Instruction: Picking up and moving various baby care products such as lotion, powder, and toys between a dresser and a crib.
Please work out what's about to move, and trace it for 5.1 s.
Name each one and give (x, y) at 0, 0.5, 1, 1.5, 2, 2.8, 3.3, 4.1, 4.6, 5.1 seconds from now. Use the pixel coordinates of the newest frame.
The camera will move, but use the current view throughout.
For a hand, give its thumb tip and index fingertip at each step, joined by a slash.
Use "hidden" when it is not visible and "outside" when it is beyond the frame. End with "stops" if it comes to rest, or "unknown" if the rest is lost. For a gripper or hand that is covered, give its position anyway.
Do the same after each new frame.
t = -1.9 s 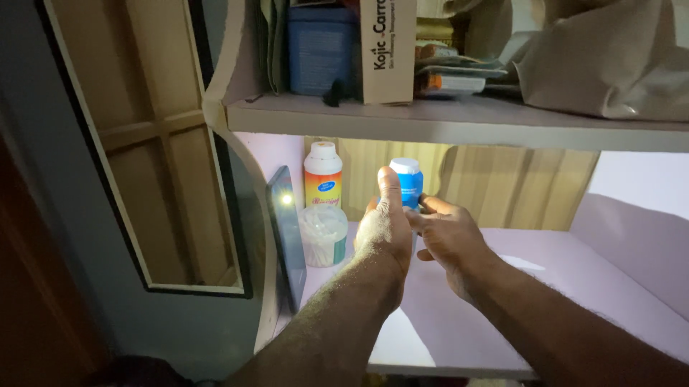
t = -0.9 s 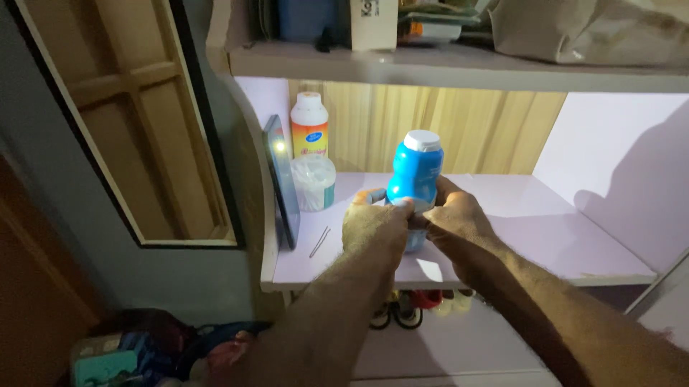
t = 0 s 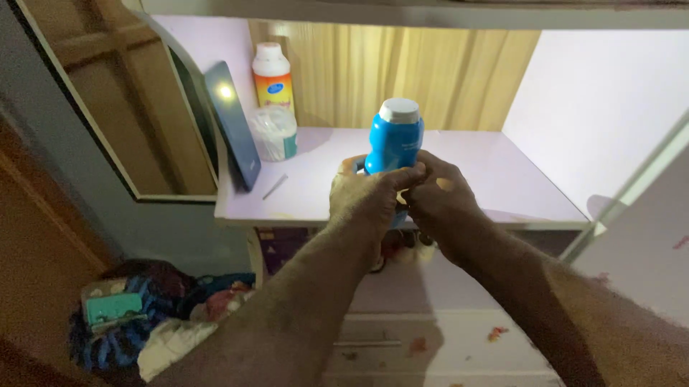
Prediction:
blue powder bottle with white cap: (393, 163) (423, 205) (422, 261) outside outside hidden hidden hidden hidden hidden
left hand: (426, 163)/(378, 165) (458, 216)/(412, 198) (449, 283)/(422, 238) (250, 341)/(374, 295) outside unknown
right hand: (401, 182)/(388, 179) (422, 241)/(417, 215) (405, 304)/(416, 256) outside outside unknown

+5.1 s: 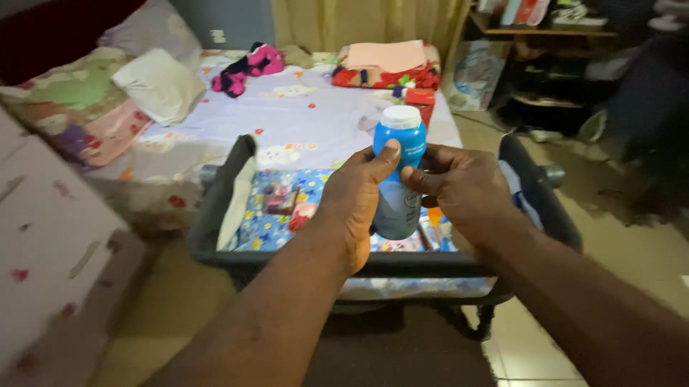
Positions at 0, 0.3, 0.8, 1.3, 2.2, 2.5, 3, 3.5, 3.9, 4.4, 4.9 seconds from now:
blue powder bottle with white cap: (398, 172) (398, 146) (401, 120) (488, 87) (601, 104) (594, 95) (613, 84) (654, 69) (668, 68) (652, 50) (630, 23)
left hand: (392, 142)/(402, 146) (395, 120)/(395, 126) (399, 100)/(387, 100) (482, 63)/(479, 72) (640, 63)/(601, 86) (636, 57)/(601, 82) (628, 38)/(614, 67) outside/(641, 61) outside/(660, 56) (667, 13)/(653, 42) outside/(621, 20)
right hand: (402, 171)/(394, 162) (404, 146)/(397, 141) (408, 120)/(401, 111) (504, 95)/(488, 72) (606, 111)/(601, 89) (602, 103)/(598, 82) (614, 92)/(611, 80) (666, 70)/(651, 53) (663, 84)/(653, 71) (646, 62)/(640, 53) (624, 35)/(624, 30)

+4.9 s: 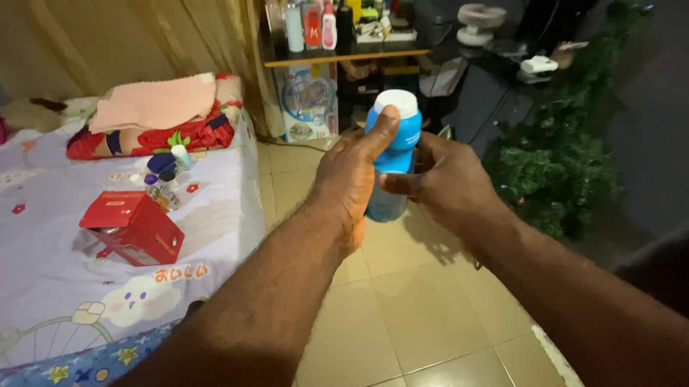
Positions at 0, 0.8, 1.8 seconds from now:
blue powder bottle with white cap: (391, 156) (419, 84) (419, 33)
left hand: (388, 114)/(387, 136) (430, 84)/(408, 78) (421, 34)/(415, 35)
right hand: (382, 180)/(389, 159) (406, 109)/(412, 89) (411, 45)/(413, 34)

